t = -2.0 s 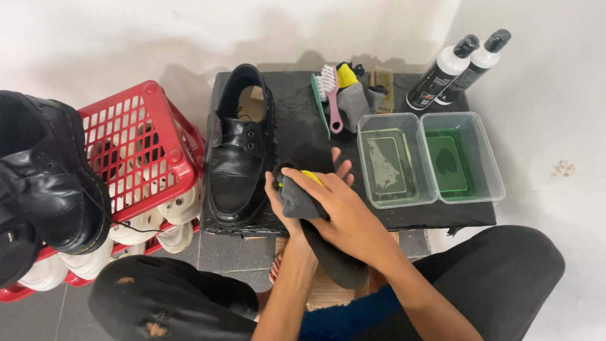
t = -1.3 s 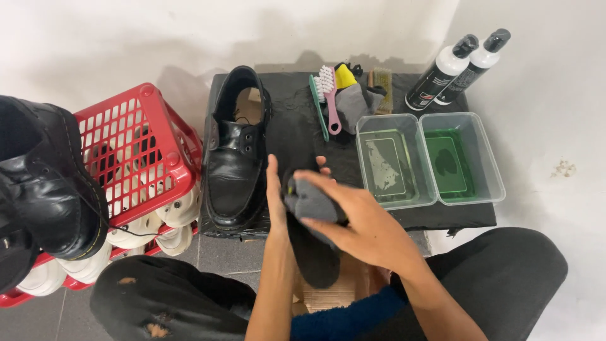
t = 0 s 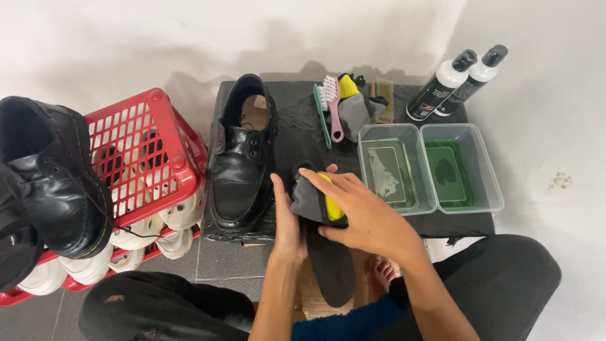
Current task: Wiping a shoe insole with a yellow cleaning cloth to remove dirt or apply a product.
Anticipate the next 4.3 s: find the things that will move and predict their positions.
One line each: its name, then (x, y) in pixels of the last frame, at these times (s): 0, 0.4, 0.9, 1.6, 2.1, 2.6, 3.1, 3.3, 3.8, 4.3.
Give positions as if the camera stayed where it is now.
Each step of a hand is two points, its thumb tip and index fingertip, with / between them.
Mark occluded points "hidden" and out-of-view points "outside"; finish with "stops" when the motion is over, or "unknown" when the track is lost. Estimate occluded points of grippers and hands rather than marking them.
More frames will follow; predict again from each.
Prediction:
yellow and grey cleaning cloth: (316, 199) (323, 213) (329, 180) (321, 183) (319, 192) (321, 189) (331, 187) (325, 197) (325, 200) (321, 199)
left hand: (275, 166)/(330, 166) (280, 165)/(333, 171) (302, 171)/(316, 166) (289, 180)/(313, 169) (285, 170)/(298, 167) (295, 171)/(306, 167) (307, 174)/(324, 168) (301, 175)/(319, 168) (305, 175)/(319, 172) (298, 175)/(312, 173)
right hand: (321, 236)/(303, 171) (332, 248)/(313, 181) (324, 191)/(337, 129) (330, 205)/(312, 149) (318, 210)/(311, 164) (316, 201)/(314, 161) (321, 191)/(320, 148) (317, 208)/(312, 166) (315, 203)/(315, 162) (327, 222)/(307, 171)

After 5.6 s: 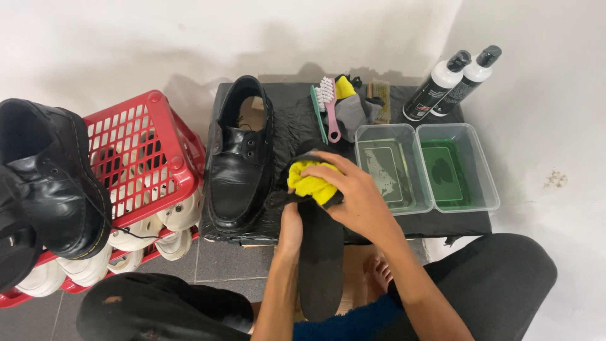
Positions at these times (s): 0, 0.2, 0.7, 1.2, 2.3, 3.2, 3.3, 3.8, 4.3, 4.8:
black shoe insole: (319, 232) (318, 232) (320, 230) (321, 230) (322, 218) (325, 219) (329, 221) (322, 216) stops
yellow and grey cleaning cloth: (312, 182) (310, 194) (325, 167) (315, 176) (341, 157) (346, 157) (340, 160) (364, 146) (356, 150) (342, 157)
left hand: (305, 174)/(308, 160) (304, 171)/(310, 159) (301, 179)/(305, 169) (303, 182)/(301, 166) (293, 177)/(309, 174) (304, 171)/(318, 170) (305, 177)/(319, 172) (300, 174)/(309, 176) (309, 175)/(321, 172) (305, 167)/(313, 170)
right hand: (320, 197)/(304, 174) (320, 212)/(302, 187) (321, 179)/(320, 153) (310, 189)/(307, 160) (321, 172)/(345, 129) (326, 168)/(350, 127) (321, 173)/(344, 130) (342, 154)/(368, 123) (340, 157)/(361, 125) (324, 165)/(351, 129)

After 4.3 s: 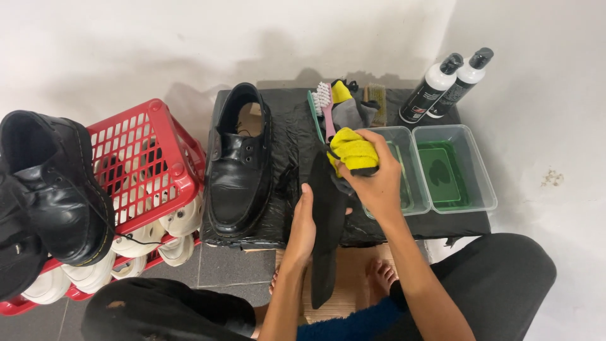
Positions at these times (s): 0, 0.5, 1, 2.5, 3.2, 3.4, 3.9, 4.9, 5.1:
black shoe insole: (328, 224) (323, 222) (325, 221) (318, 231) (319, 234) (317, 234) (318, 234) (318, 242) (313, 244)
yellow and grey cleaning cloth: (353, 153) (339, 160) (348, 157) (310, 177) (314, 179) (311, 180) (313, 182) (327, 200) (327, 207)
left hand: (307, 180)/(319, 176) (303, 171)/(312, 174) (296, 179)/(306, 181) (293, 179)/(301, 171) (295, 181)/(303, 171) (287, 177)/(299, 166) (286, 180)/(300, 171) (326, 172)/(329, 180) (322, 178)/(324, 188)
right hand: (337, 161)/(357, 129) (322, 169)/(347, 133) (327, 164)/(352, 129) (321, 213)/(296, 162) (315, 206)/(302, 155) (304, 210)/(301, 154) (318, 207)/(299, 171) (339, 202)/(304, 164) (333, 210)/(301, 179)

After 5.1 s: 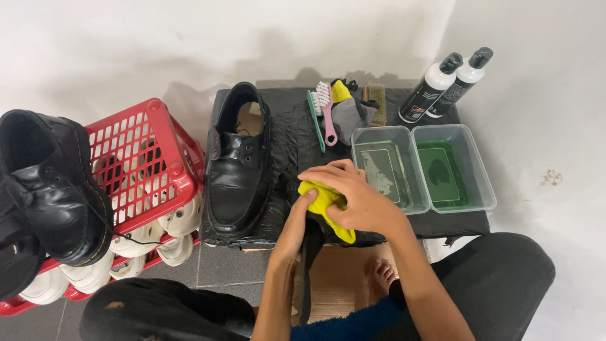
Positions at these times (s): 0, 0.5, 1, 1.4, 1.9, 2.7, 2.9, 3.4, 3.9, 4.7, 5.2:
black shoe insole: (312, 242) (302, 239) (307, 237) (310, 228) (313, 231) (318, 238) (317, 237) (322, 239) (316, 240) (318, 237) (324, 229)
yellow and grey cleaning cloth: (326, 206) (316, 195) (305, 187) (307, 173) (299, 177) (307, 187) (306, 190) (313, 193) (307, 180) (317, 177) (330, 166)
left hand: (321, 176)/(323, 187) (297, 176)/(307, 182) (273, 173)/(301, 168) (276, 178)/(296, 172) (269, 177)/(295, 174) (287, 192)/(298, 179) (289, 184)/(307, 176) (292, 184)/(315, 182) (295, 182)/(309, 175) (299, 177)/(314, 174) (306, 169)/(312, 170)
right hand: (332, 208)/(300, 178) (321, 198)/(304, 157) (294, 225)/(289, 173) (299, 197)/(294, 156) (280, 216)/(278, 176) (288, 222)/(297, 194) (290, 208)/(303, 197) (305, 206)/(292, 189) (300, 212)/(297, 162) (310, 186)/(320, 158) (311, 191)/(326, 139)

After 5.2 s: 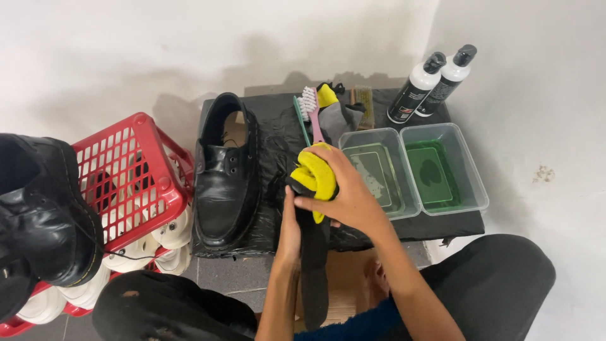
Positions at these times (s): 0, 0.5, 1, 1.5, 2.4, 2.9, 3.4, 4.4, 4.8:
black shoe insole: (313, 239) (320, 230) (310, 224) (329, 211) (294, 225) (315, 222) (289, 218) (306, 224) (293, 214)
yellow and grey cleaning cloth: (313, 177) (328, 164) (317, 174) (340, 170) (284, 178) (298, 173) (294, 167) (299, 175) (302, 173)
left hand: (291, 180)/(300, 179) (294, 172)/(315, 172) (286, 152)/(291, 157) (317, 134)/(314, 147) (268, 176)/(273, 166) (291, 192)/(287, 178) (259, 187)/(269, 172) (278, 185)/(283, 189) (264, 178)/(271, 176)
right hand: (295, 203)/(307, 149) (308, 178)/(325, 136) (304, 197)/(309, 152) (325, 193)/(330, 147) (287, 214)/(278, 152) (288, 199)/(282, 154) (291, 199)/(296, 150) (303, 201)/(288, 161) (304, 196)/(297, 155)

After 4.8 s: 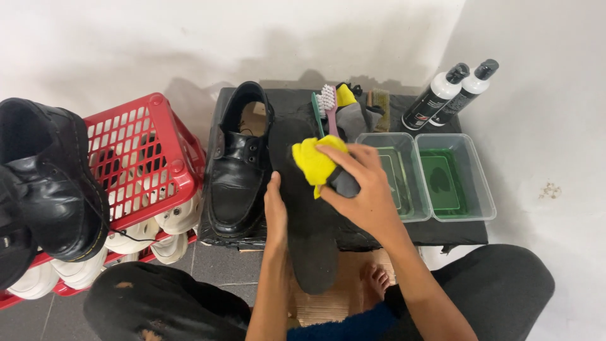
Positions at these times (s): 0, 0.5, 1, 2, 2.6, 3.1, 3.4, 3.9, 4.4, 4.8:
black shoe insole: (305, 207) (309, 209) (306, 197) (307, 204) (319, 216) (312, 217) (316, 226) (309, 224) (312, 224) (317, 231)
yellow and grey cleaning cloth: (323, 165) (325, 169) (327, 164) (315, 177) (323, 163) (320, 170) (315, 172) (319, 180) (322, 214) (303, 189)
left hand: (281, 168)/(285, 166) (288, 161)/(289, 166) (294, 160)/(304, 164) (283, 174)/(296, 168) (294, 193)/(303, 190) (294, 171)/(306, 167) (298, 172)/(305, 166) (289, 175)/(296, 169) (295, 178)/(293, 170) (299, 167)/(301, 163)
right hand: (322, 188)/(320, 146) (323, 196)/(319, 154) (320, 188)/(322, 148) (311, 200)/(309, 163) (318, 187)/(318, 150) (315, 192)/(314, 153) (311, 197)/(308, 157) (325, 207)/(309, 167) (344, 218)/(316, 226) (304, 224)/(298, 168)

